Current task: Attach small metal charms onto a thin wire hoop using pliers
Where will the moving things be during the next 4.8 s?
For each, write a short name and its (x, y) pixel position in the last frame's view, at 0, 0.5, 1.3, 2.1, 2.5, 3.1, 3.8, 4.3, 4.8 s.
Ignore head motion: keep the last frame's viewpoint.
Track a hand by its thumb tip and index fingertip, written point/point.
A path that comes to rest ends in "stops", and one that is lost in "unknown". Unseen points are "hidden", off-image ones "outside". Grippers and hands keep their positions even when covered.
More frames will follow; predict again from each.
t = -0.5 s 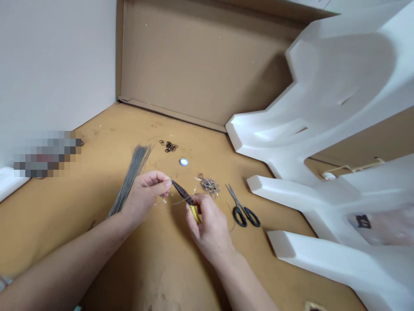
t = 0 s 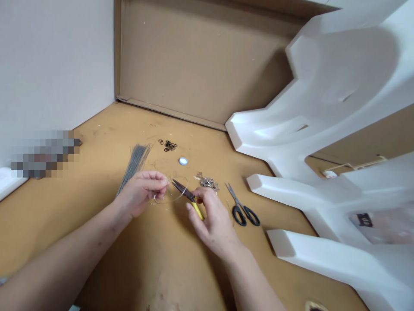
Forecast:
left hand: (170, 181)/(165, 187) (170, 189)/(164, 191) (168, 192)/(161, 191) (167, 191)/(163, 190) (167, 192)/(163, 190) (169, 188)/(163, 187) (168, 177)/(164, 181) (169, 180)/(168, 184) (171, 182)/(166, 187)

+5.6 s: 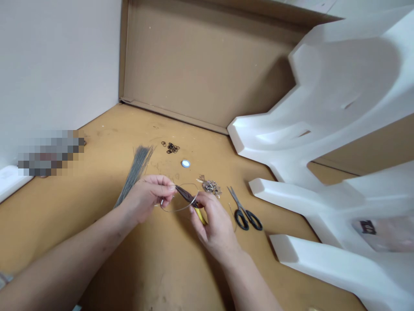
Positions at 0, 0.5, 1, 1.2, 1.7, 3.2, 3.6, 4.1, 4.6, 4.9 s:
thin wire hoop: (179, 197) (179, 193) (178, 192) (180, 193) (179, 195) (187, 199) (190, 196) (184, 194) (182, 198) (180, 199)
left hand: (177, 188)/(170, 192) (178, 190)/(171, 193) (178, 188)/(172, 192) (176, 188)/(172, 190) (172, 181)/(170, 186) (174, 189)/(173, 196) (178, 187)/(178, 191) (176, 186)/(175, 188) (176, 190)/(175, 190) (175, 192)/(174, 192)

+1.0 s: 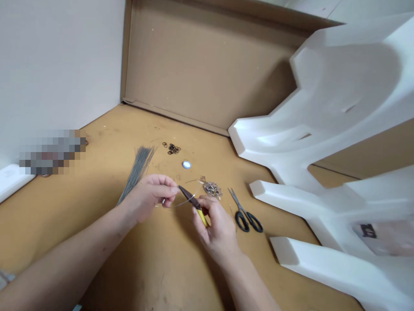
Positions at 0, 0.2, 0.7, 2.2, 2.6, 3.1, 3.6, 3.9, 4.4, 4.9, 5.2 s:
thin wire hoop: (180, 194) (182, 194) (181, 196) (188, 201) (191, 197) (185, 195) (184, 199) (182, 201) (182, 198) (177, 190) (175, 188)
left hand: (180, 189)/(174, 193) (178, 189)/(174, 191) (173, 182)/(172, 187) (176, 190)/(175, 197) (179, 188)/(180, 192) (178, 187)/(177, 189) (178, 191)/(177, 191) (177, 193)/(176, 193) (178, 192)/(175, 194) (178, 188)/(174, 190) (177, 187)/(173, 189)

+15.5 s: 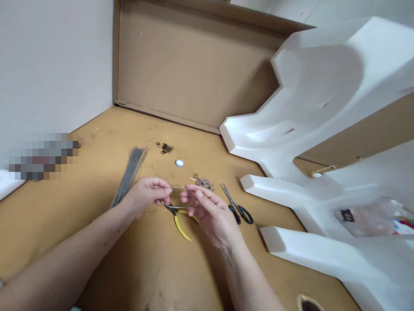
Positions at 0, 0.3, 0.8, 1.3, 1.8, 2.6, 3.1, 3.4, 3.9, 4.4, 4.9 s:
yellow-handled pliers: (177, 213) (177, 213) (176, 213) (187, 190) (187, 191) (179, 198) (178, 203) (177, 205) (175, 210) (181, 199) (178, 195)
thin wire hoop: (173, 197) (163, 191) (162, 191) (162, 186) (163, 183) (161, 185) (162, 187) (162, 189) (162, 190) (164, 193) (167, 190)
left hand: (172, 189)/(170, 191) (165, 180)/(164, 181) (165, 180)/(164, 182) (162, 177)/(161, 179) (162, 176)/(159, 177) (160, 173)/(157, 175) (161, 175)/(158, 176) (162, 176)/(160, 178) (161, 178)/(160, 180) (162, 183)/(161, 185) (165, 182)/(162, 184)
right hand: (194, 191)/(188, 190) (191, 210)/(186, 210) (189, 213)/(186, 214) (192, 195)/(190, 195) (190, 192)/(189, 197) (184, 194)/(186, 204) (183, 190)/(182, 204) (182, 190)/(182, 204) (179, 193)/(179, 205) (182, 192)/(180, 203) (180, 197)/(184, 205)

